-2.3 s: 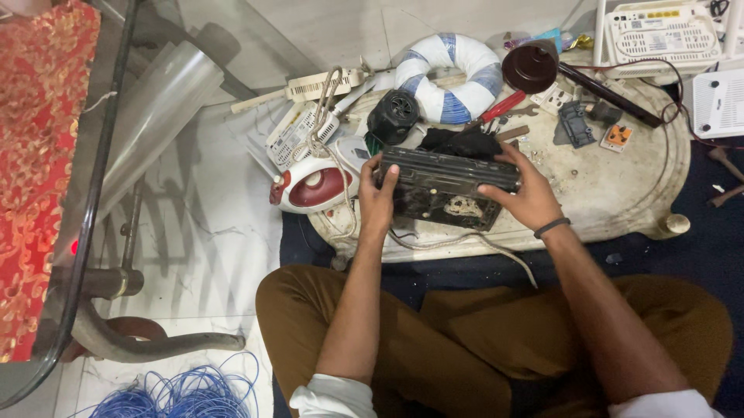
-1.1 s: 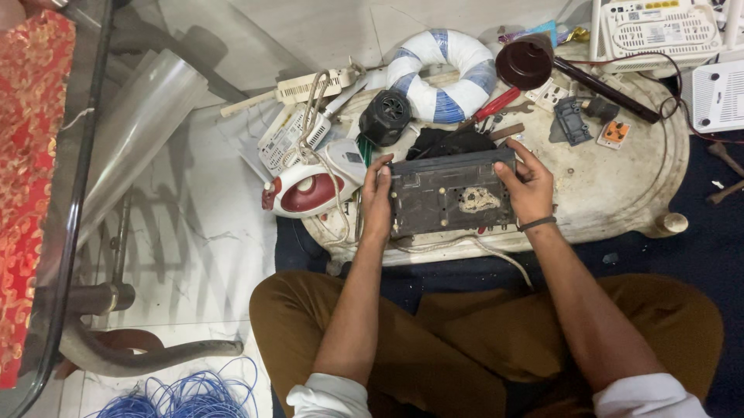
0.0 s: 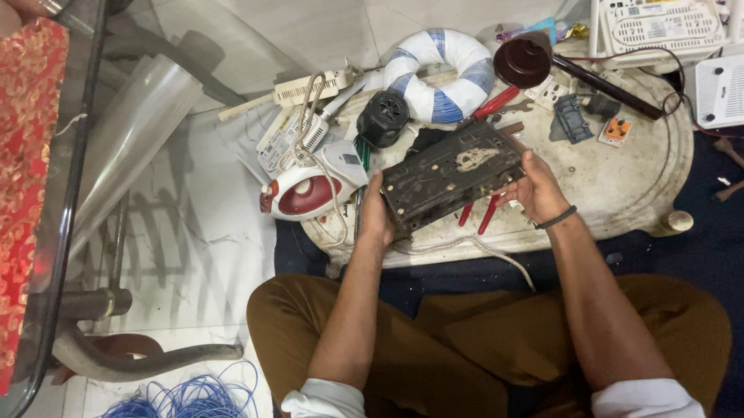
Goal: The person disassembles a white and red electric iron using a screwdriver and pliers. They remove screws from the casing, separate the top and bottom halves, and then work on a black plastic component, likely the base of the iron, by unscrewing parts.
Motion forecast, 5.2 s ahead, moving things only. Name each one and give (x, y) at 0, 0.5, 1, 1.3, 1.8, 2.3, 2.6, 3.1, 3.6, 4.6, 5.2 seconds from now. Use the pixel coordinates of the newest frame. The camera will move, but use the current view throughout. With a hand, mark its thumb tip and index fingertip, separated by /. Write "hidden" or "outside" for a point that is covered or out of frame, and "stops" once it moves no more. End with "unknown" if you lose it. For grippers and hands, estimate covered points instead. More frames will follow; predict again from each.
black rectangular metal device: (451, 178) (450, 172) (430, 148) (427, 145) (425, 143) (416, 132) (465, 165) (470, 171) (440, 145) (427, 159) (421, 168)
green-handled screwdriver: hidden hidden (440, 211) (440, 211) (443, 209) (530, 153) (557, 160) (542, 155) (548, 156) (510, 157) (544, 156)
black cloth: (432, 138) (432, 138) (432, 138) (432, 138) (432, 138) (432, 138) (432, 138) (432, 138) (432, 138) (496, 153) (512, 152)
red-handled pliers: (479, 209) (479, 209) (479, 209) (497, 182) (550, 200) stops
left hand: (376, 170)/(397, 168) (380, 170)/(395, 170) (369, 171)/(372, 160) (368, 174)/(362, 160) (381, 178)/(361, 155) (407, 186)/(379, 155) (453, 220)/(469, 194) (457, 231)/(489, 218) (432, 198)/(397, 154) (370, 174)/(364, 162) (362, 175)/(380, 166)
right hand: (528, 150)/(502, 137) (518, 155)/(502, 132) (461, 201)/(451, 190) (459, 222)/(441, 202) (451, 229)/(436, 222) (547, 143)/(552, 126) (593, 143)/(593, 125) (555, 140)/(559, 124) (569, 139)/(565, 123) (492, 163)/(503, 133) (528, 147)/(542, 139)

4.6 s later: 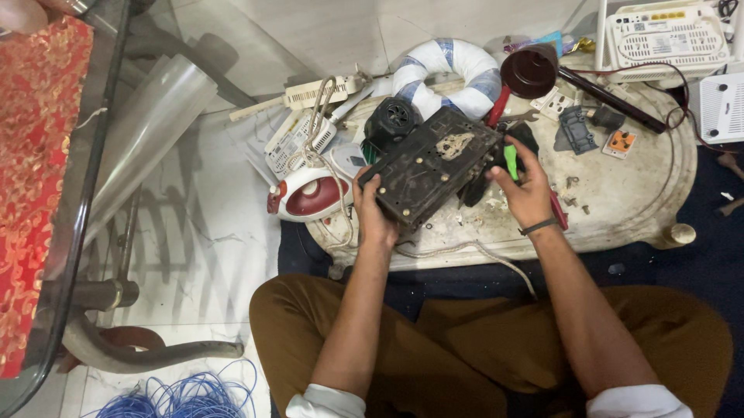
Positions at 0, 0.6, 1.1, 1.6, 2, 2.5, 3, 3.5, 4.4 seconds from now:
black rectangular metal device: (431, 166) (425, 175) (455, 181) (444, 188) (442, 190) (433, 193) (428, 193) stops
green-handled screwdriver: (511, 165) (545, 165) (526, 175) (512, 183) (505, 187) (495, 193) (543, 154) (520, 155) (505, 160)
black cloth: (498, 160) (514, 160) (544, 128) stops
left hand: (375, 179)/(370, 167) (368, 180)/(386, 172) (389, 192)/(404, 194) (375, 187)/(384, 184) (365, 179)/(380, 179) (462, 212)/(448, 173) (450, 204)/(461, 175) stops
right hand: (495, 172)/(506, 142) (531, 157)/(544, 149) (503, 171)/(523, 130) (485, 183)/(501, 157) (478, 193)/(497, 164) (470, 200)/(486, 170) (543, 154)/(539, 143) (519, 161)/(511, 149) (502, 166)/(497, 156)

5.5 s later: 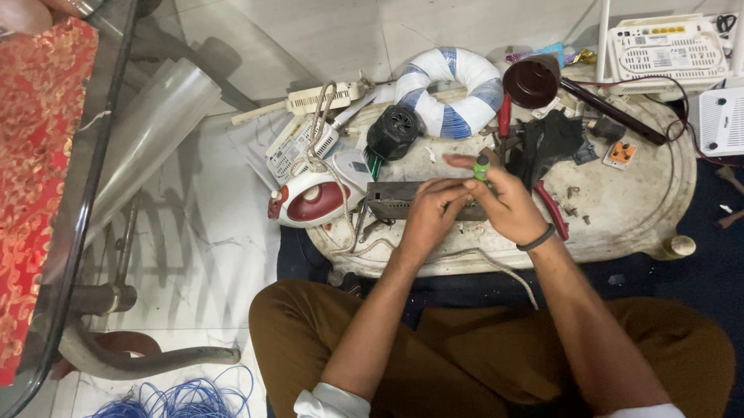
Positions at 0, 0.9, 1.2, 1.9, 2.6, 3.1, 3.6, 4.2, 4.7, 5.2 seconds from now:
right hand: (468, 183)/(457, 164) (470, 184)/(481, 174) (471, 184)/(477, 171) (474, 185)/(471, 174) (480, 184)/(473, 162) (483, 182)/(472, 170) (477, 183)/(474, 166) (483, 180)/(480, 164) (478, 181)/(479, 159) (470, 187)/(473, 170)

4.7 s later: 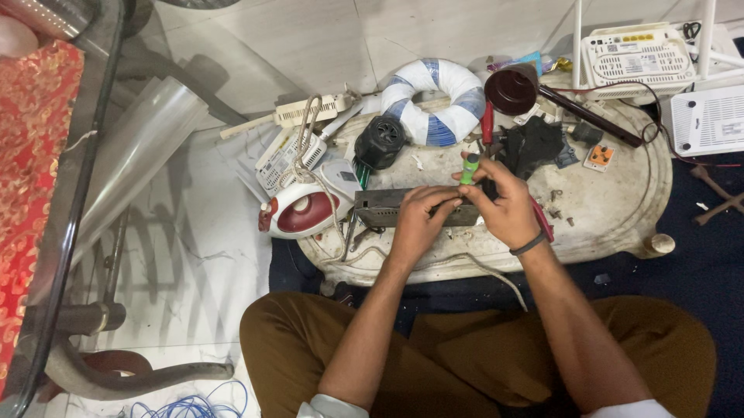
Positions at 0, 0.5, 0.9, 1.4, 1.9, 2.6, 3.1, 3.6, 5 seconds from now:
right hand: (462, 188)/(462, 166) (455, 193)/(457, 177) (459, 196)/(458, 174) (459, 192)/(454, 176) (463, 196)/(462, 187) (459, 193)/(456, 176) (455, 197)/(452, 180) (460, 191)/(451, 178) (471, 182)/(460, 163)

